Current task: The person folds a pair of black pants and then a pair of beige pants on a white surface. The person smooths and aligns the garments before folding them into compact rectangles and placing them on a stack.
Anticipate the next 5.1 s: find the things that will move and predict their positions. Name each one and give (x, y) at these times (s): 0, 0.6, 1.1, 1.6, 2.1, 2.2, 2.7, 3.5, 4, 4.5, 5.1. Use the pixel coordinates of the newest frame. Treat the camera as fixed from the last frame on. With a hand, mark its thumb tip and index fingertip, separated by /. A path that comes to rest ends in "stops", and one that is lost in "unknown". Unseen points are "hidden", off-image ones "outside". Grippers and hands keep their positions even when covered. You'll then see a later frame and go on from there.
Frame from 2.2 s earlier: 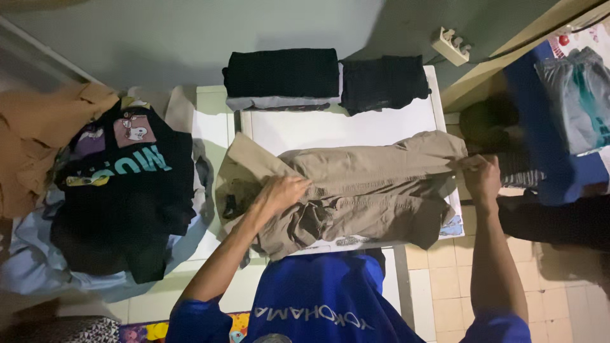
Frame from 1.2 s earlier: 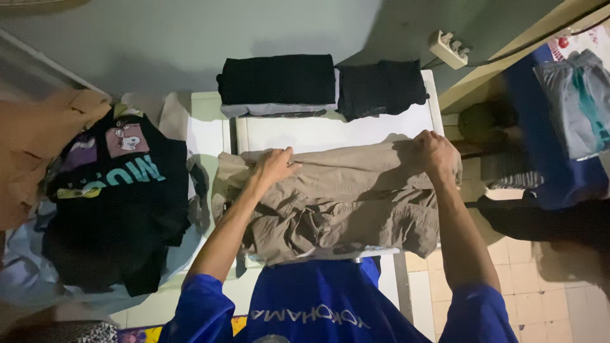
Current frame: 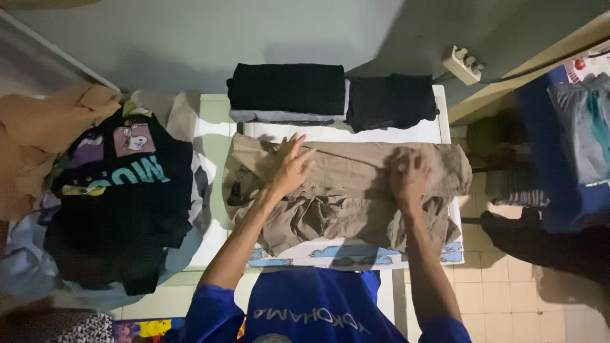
beige pants: (347, 193) (345, 198) (344, 199) (345, 196) (337, 197) (336, 198) (340, 198) (344, 198) (338, 197) (338, 199) (343, 198)
left hand: (311, 164)/(312, 148) (277, 209)/(273, 204) (282, 233)/(282, 223) (258, 173)/(242, 160) (252, 190)/(255, 181) (247, 202)/(250, 187) (242, 210)/(235, 200) (234, 166)/(229, 160) (225, 160)/(222, 148) (224, 166)/(225, 148) (229, 173)/(212, 154)
right hand: (394, 167)/(406, 148) (297, 198)/(291, 179) (298, 176)/(300, 172) (306, 170)/(302, 178) (284, 199)/(287, 184) (283, 208)/(283, 196) (287, 204)/(290, 197) (299, 166)/(304, 166) (291, 161)/(295, 159) (291, 161)/(296, 157) (299, 180)/(304, 162)

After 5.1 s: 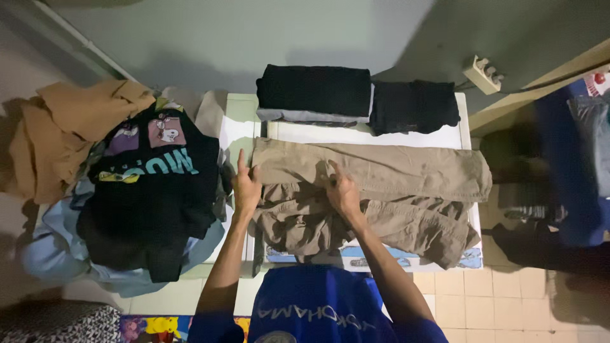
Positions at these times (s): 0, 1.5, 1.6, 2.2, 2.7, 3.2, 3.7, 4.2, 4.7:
beige pants: (368, 198) (360, 195) (359, 198) (356, 191) (357, 192) (366, 189) (373, 188) (372, 193) (373, 193)
left hand: (257, 169)/(241, 150) (321, 170)/(315, 146) (320, 173)/(314, 148) (316, 168)/(310, 145) (316, 166)/(310, 142) (359, 208)/(352, 193) (346, 217)/(344, 205) (341, 223)/(333, 205) (339, 236)/(329, 210)
right hand: (325, 179)/(330, 162) (395, 165)/(414, 148) (398, 164)/(418, 147) (422, 176)/(440, 159) (428, 173)/(444, 155) (419, 199)/(424, 187) (447, 222)/(448, 210) (474, 227)/(477, 219) (486, 226)/(485, 220)

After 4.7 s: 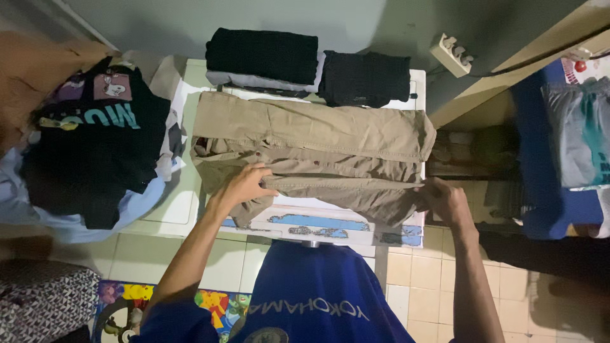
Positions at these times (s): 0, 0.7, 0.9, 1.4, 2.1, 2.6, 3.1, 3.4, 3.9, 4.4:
beige pants: (312, 155) (315, 144) (315, 144) (322, 148) (318, 148) (317, 148) (320, 150) (319, 150) (306, 149) (301, 145)
left hand: (276, 196)/(270, 171) (277, 149)/(270, 140) (277, 150)/(274, 136) (320, 181)/(318, 156) (306, 176)/(296, 148) (310, 167)/(309, 150) (306, 154)/(307, 146) (281, 178)/(277, 171) (229, 185)/(229, 177) (216, 166)/(219, 161)
right hand: (420, 192)/(422, 188) (423, 158)/(426, 155) (433, 156)/(440, 146) (403, 194)/(416, 189) (436, 190)/(432, 193) (424, 183)/(432, 173) (391, 159)/(398, 153) (348, 163)/(348, 153) (249, 171)/(239, 161) (250, 171)/(245, 151)

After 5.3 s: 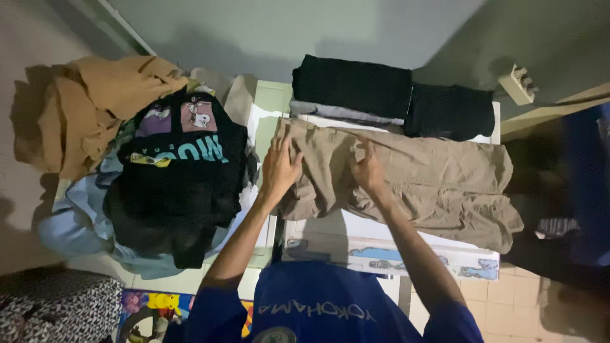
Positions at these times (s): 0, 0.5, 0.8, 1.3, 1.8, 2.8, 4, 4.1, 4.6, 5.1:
left hand: (303, 151)/(288, 132) (304, 188)/(295, 182) (299, 192)/(294, 178) (286, 179)/(284, 166) (301, 153)/(291, 140) (296, 149)/(291, 142) (349, 201)/(354, 193) (366, 199)/(372, 187) (435, 197)/(440, 176) (422, 199)/(424, 175)
right hand: (351, 156)/(361, 140) (344, 199)/(352, 192) (352, 199)/(358, 193) (353, 195)/(357, 189) (360, 170)/(361, 166) (357, 171)/(357, 167) (408, 209)/(409, 197) (418, 208)/(418, 193) (445, 205)/(460, 180) (432, 206)/(447, 179)

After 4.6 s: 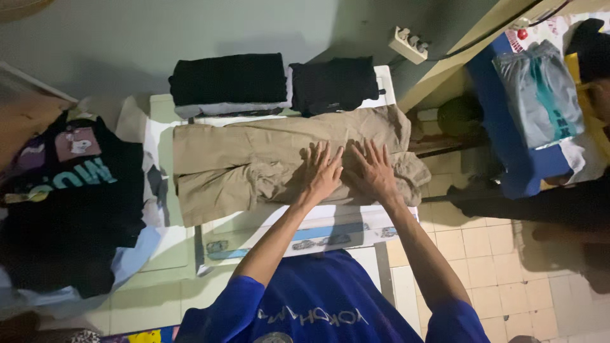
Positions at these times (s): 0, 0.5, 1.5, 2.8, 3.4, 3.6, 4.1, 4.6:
beige pants: (297, 161) (290, 166) (285, 165) (266, 170) stops
left hand: (340, 168)/(339, 147) (329, 173)/(323, 150) (375, 208)/(379, 193) (325, 201)/(319, 196) (317, 200)/(310, 184) (319, 190)/(316, 178) (316, 182)/(317, 174) (349, 159)/(352, 144)
right hand: (348, 172)/(354, 146) (334, 177)/(341, 148) (381, 125)/(387, 116) (334, 136)/(332, 128) (342, 172)/(340, 162) (327, 180)/(325, 173) (339, 171)/(339, 162) (348, 190)/(341, 171)

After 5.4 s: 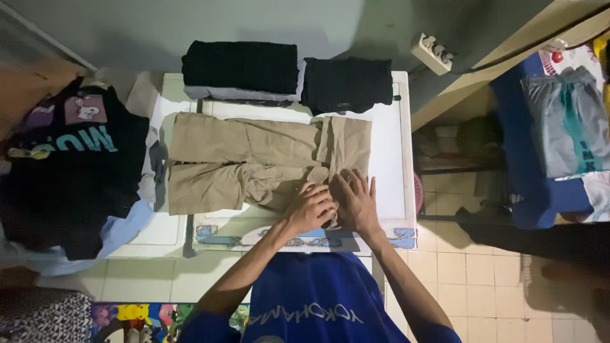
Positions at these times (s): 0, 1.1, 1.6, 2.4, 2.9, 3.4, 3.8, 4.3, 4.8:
beige pants: (268, 167) (269, 169) (271, 169) (296, 173) (273, 173) (270, 179) (270, 175) stops
left hand: (333, 210)/(333, 206) (332, 205)/(333, 201) (347, 214)/(357, 207) (384, 224)/(386, 219) (342, 220)/(346, 213) (304, 220)/(308, 208) (312, 213)/(305, 196) (322, 229)/(311, 203) (319, 144)/(321, 132)
right hand: (336, 203)/(339, 175) (344, 204)/(341, 191) (367, 141)/(375, 132) (395, 123)/(399, 116) (338, 114)/(345, 101) (310, 149)/(311, 133) (327, 179)/(331, 162) (324, 201)/(340, 177) (341, 144)/(342, 131)

